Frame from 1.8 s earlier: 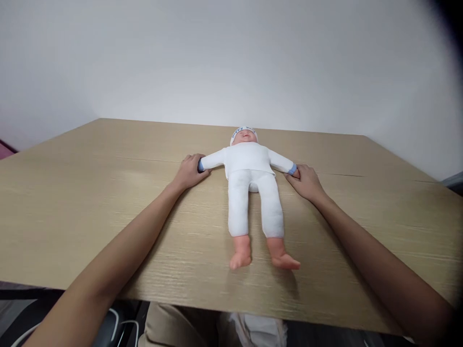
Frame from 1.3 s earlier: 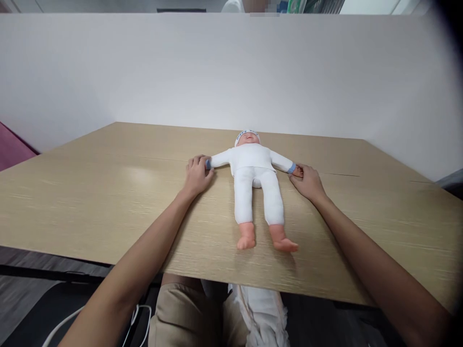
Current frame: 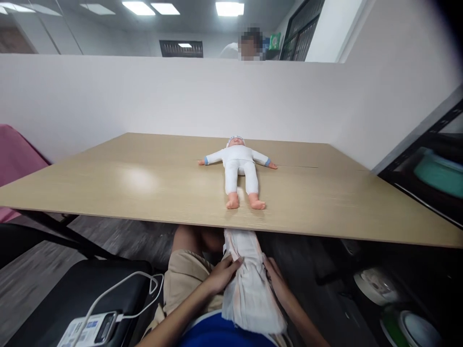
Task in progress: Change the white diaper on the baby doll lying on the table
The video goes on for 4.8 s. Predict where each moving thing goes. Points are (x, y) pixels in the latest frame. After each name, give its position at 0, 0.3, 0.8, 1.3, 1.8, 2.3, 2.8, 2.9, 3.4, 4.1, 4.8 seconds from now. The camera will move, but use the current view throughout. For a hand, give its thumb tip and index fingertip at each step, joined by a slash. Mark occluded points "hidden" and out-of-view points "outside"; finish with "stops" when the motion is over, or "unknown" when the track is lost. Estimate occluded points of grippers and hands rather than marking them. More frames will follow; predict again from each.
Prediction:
baby doll in white outfit: (238, 160) (238, 160) (238, 160) (238, 160) (238, 160) (238, 160) (238, 160) (238, 160) (240, 160) (234, 144) (235, 145)
white diaper: (248, 278) (250, 280) (250, 276) (247, 267) (251, 272) (250, 261) (242, 254) (242, 253) (242, 248) (246, 231) (237, 181)
right hand: (264, 258)/(260, 264) (257, 264)/(250, 258) (261, 281)/(254, 255) (254, 251)/(249, 240) (266, 241)/(268, 233) (244, 232)/(238, 213) (240, 232)/(236, 210) (240, 231)/(235, 210) (240, 232)/(236, 210) (237, 210)/(233, 196) (239, 154)/(228, 154)

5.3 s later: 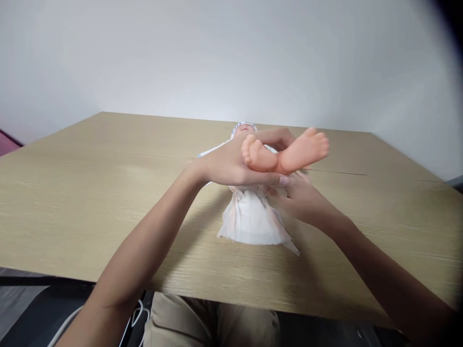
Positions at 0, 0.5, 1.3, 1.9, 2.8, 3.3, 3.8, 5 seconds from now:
baby doll in white outfit: (253, 158) (252, 167) (249, 168) (250, 169) (248, 177) stops
white diaper: (250, 204) (253, 202) (253, 202) (253, 202) (255, 198) (250, 173) (248, 187) (248, 191)
left hand: (291, 188)/(296, 161) (242, 218)/(259, 201) (220, 221)/(242, 212) (213, 217)/(242, 216) (243, 206)/(241, 207) (245, 145)/(238, 155) (240, 156)/(231, 160) (278, 183)/(270, 171)

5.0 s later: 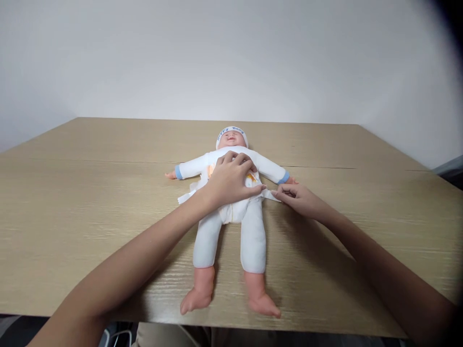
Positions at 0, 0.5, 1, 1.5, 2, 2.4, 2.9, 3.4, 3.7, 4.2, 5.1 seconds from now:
white diaper: (234, 196) (233, 195) (232, 196) (231, 193) (231, 196) (230, 196) (232, 197) (233, 196) (234, 195) (233, 194) (230, 186)
left hand: (263, 186)/(255, 173) (260, 188)/(253, 168) (259, 186)/(253, 164) (211, 181)/(212, 166) (203, 193)/(191, 193) (191, 183)/(179, 193) (225, 166)/(211, 181) (214, 173)/(211, 167) (213, 173)/(210, 169) (214, 173)/(207, 167) (223, 221)/(219, 213)
right hand: (271, 192)/(285, 202) (250, 170)/(266, 180) (254, 187)/(248, 174) (255, 195)/(245, 174) (210, 177)/(224, 178) (213, 180)/(225, 176) (215, 181)/(228, 178) (217, 166)/(235, 175) (218, 167)/(236, 173) (226, 165)/(230, 161) (236, 211)/(248, 213)

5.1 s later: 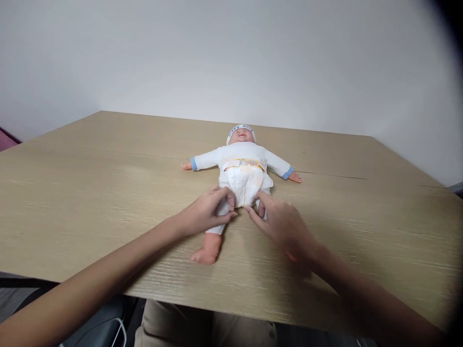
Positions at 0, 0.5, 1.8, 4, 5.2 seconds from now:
left hand: (237, 215)/(233, 207) (240, 208)/(229, 202) (238, 204)/(230, 194) (228, 183)/(229, 193) (234, 193)/(231, 196)
right hand: (248, 208)/(259, 211) (247, 211)/(253, 210) (248, 211)/(254, 207) (259, 192)/(260, 204) (249, 204)/(257, 208)

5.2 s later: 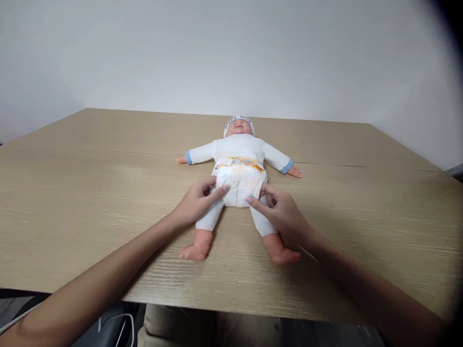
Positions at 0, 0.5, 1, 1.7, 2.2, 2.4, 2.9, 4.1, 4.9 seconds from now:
left hand: (230, 188)/(227, 192) (231, 188)/(228, 190) (234, 199)/(233, 186) (234, 196)/(232, 188) (226, 181)/(230, 184) (225, 178)/(228, 187) (224, 178)/(227, 187) (213, 172)/(208, 180) (210, 158)/(199, 150)
right hand: (247, 198)/(255, 202) (245, 201)/(254, 201) (245, 200)/(252, 202) (248, 198)/(254, 203) (255, 189)/(256, 199) (254, 190)/(255, 199) (256, 190)/(264, 204) (271, 180)/(277, 179) (266, 162)/(271, 152)

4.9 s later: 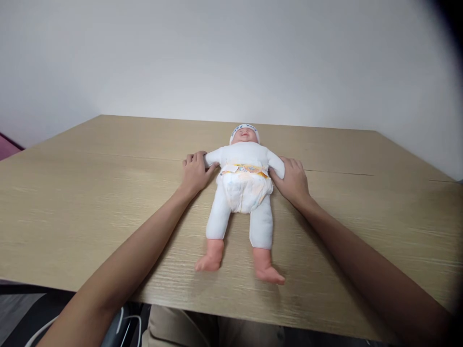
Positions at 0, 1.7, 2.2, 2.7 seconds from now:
baby doll in white outfit: (245, 173) outside outside outside
white diaper: (245, 188) outside outside outside
right hand: (272, 168)/(277, 158) outside outside outside

